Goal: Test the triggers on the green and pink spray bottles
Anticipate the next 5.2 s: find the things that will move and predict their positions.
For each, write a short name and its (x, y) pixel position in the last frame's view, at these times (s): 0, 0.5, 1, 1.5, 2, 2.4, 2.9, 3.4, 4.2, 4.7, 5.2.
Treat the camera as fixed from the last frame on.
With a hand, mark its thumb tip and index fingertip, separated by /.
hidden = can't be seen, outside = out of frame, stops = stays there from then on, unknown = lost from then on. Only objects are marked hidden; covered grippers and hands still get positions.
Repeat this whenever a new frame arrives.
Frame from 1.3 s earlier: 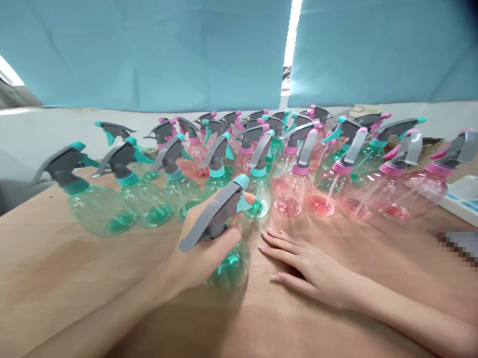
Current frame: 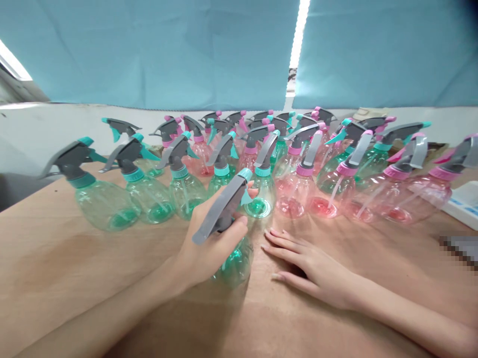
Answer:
left hand: (243, 218)/(255, 191) (243, 219)/(255, 193) (243, 221)/(256, 198) (240, 222)/(245, 219) (241, 216)/(250, 196) (245, 212)/(250, 186) (246, 212)/(252, 185) (247, 212)/(253, 186) (241, 218)/(248, 211) (244, 220)/(257, 201) (244, 221)/(251, 215)

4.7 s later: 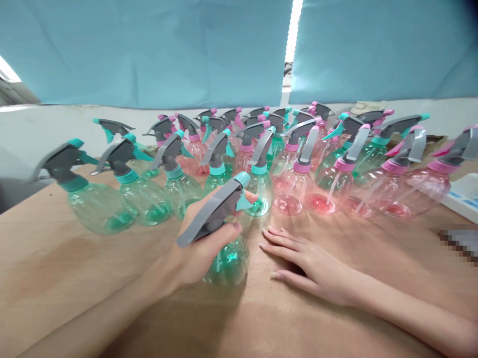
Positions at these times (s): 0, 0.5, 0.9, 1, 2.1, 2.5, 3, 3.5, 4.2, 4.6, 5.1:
green spray bottle with grey head: (225, 238) (225, 237) (225, 236) (225, 236) (225, 236) (224, 237) (224, 237) (225, 237) (220, 248) (140, 286) outside
left hand: (240, 221)/(252, 201) (240, 222)/(246, 215) (239, 220)/(228, 227) (239, 221)/(229, 227) (237, 220)/(235, 224) (237, 225)/(243, 214) unknown

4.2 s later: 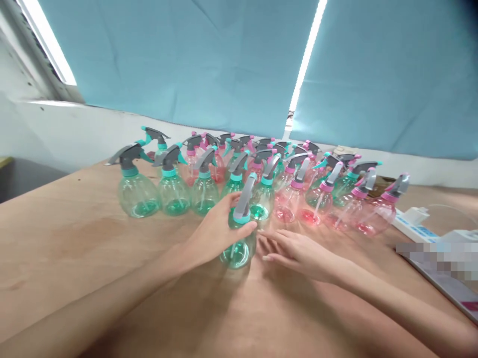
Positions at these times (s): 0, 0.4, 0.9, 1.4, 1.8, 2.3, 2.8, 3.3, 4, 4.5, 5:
green spray bottle with grey head: (240, 228) (187, 243) (49, 225) (93, 192) (98, 191) (97, 192) (97, 183) stops
green spray bottle with grey head: (135, 184) (135, 184) (135, 184) (135, 192) (137, 192) (140, 192) (121, 218) (184, 257) (239, 239) (245, 234) (245, 233)
left hand: (254, 221)/(248, 199) (196, 238)/(193, 231) (52, 215)/(65, 209) (92, 181)/(99, 181) (95, 179)/(105, 178) (90, 181)/(95, 176) (70, 212)/(75, 195) (208, 230)/(212, 211) (256, 222)/(268, 207) (258, 221)/(266, 218) unknown
right hand: (267, 258)/(258, 235) (216, 262)/(213, 233) (125, 201)/(140, 186) (114, 195)/(145, 180) (114, 188)/(134, 177) (120, 189)/(135, 182) (101, 218)/(119, 206) (174, 265)/(189, 251) (276, 265)/(268, 233) stops

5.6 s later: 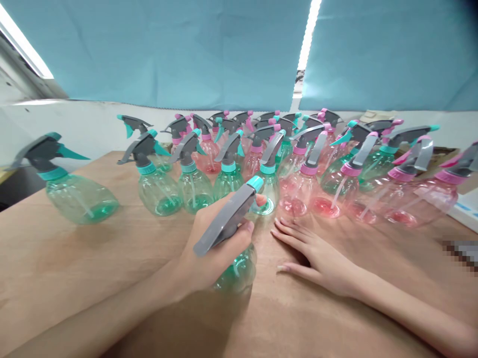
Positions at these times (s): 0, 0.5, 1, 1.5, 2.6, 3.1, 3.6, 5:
left hand: (249, 222)/(265, 205) (248, 221)/(263, 204) (249, 222)/(263, 204) (241, 230)/(259, 217) (240, 227)/(257, 203) (240, 230)/(261, 202) (239, 223)/(258, 201) (239, 223)/(257, 212)

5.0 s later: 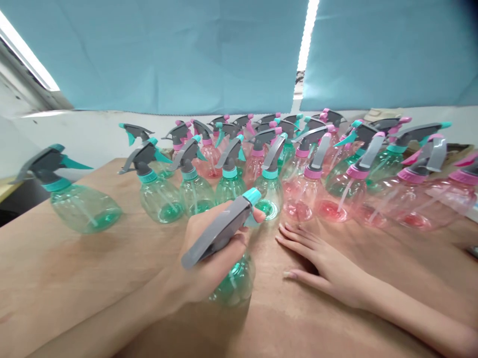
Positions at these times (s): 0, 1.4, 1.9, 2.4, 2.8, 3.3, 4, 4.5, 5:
left hand: (242, 234)/(261, 220) (245, 229)/(259, 203) (249, 229)/(258, 202) (251, 234)/(259, 201) (252, 239)/(259, 205) (251, 235)/(253, 222) (246, 230)/(257, 206) (247, 232)/(259, 201) (246, 231)/(259, 200)

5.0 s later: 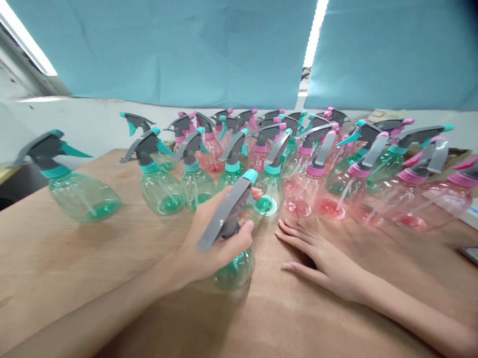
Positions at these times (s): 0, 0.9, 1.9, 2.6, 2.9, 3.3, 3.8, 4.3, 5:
green spray bottle with grey head: (232, 238) (230, 244) (230, 248) (226, 254) (172, 257) (84, 229) (105, 202) (112, 194) (111, 189)
green spray bottle with grey head: (157, 178) (157, 178) (157, 178) (157, 178) (157, 178) (157, 178) (159, 188) (162, 186) (153, 201)
left hand: (248, 223)/(261, 194) (239, 228)/(253, 223) (262, 240)/(259, 193) (240, 256)/(232, 225) (181, 258)/(181, 237) (88, 221)/(95, 210) (108, 195)/(111, 187) (111, 187)/(113, 179) (101, 183)/(104, 172)

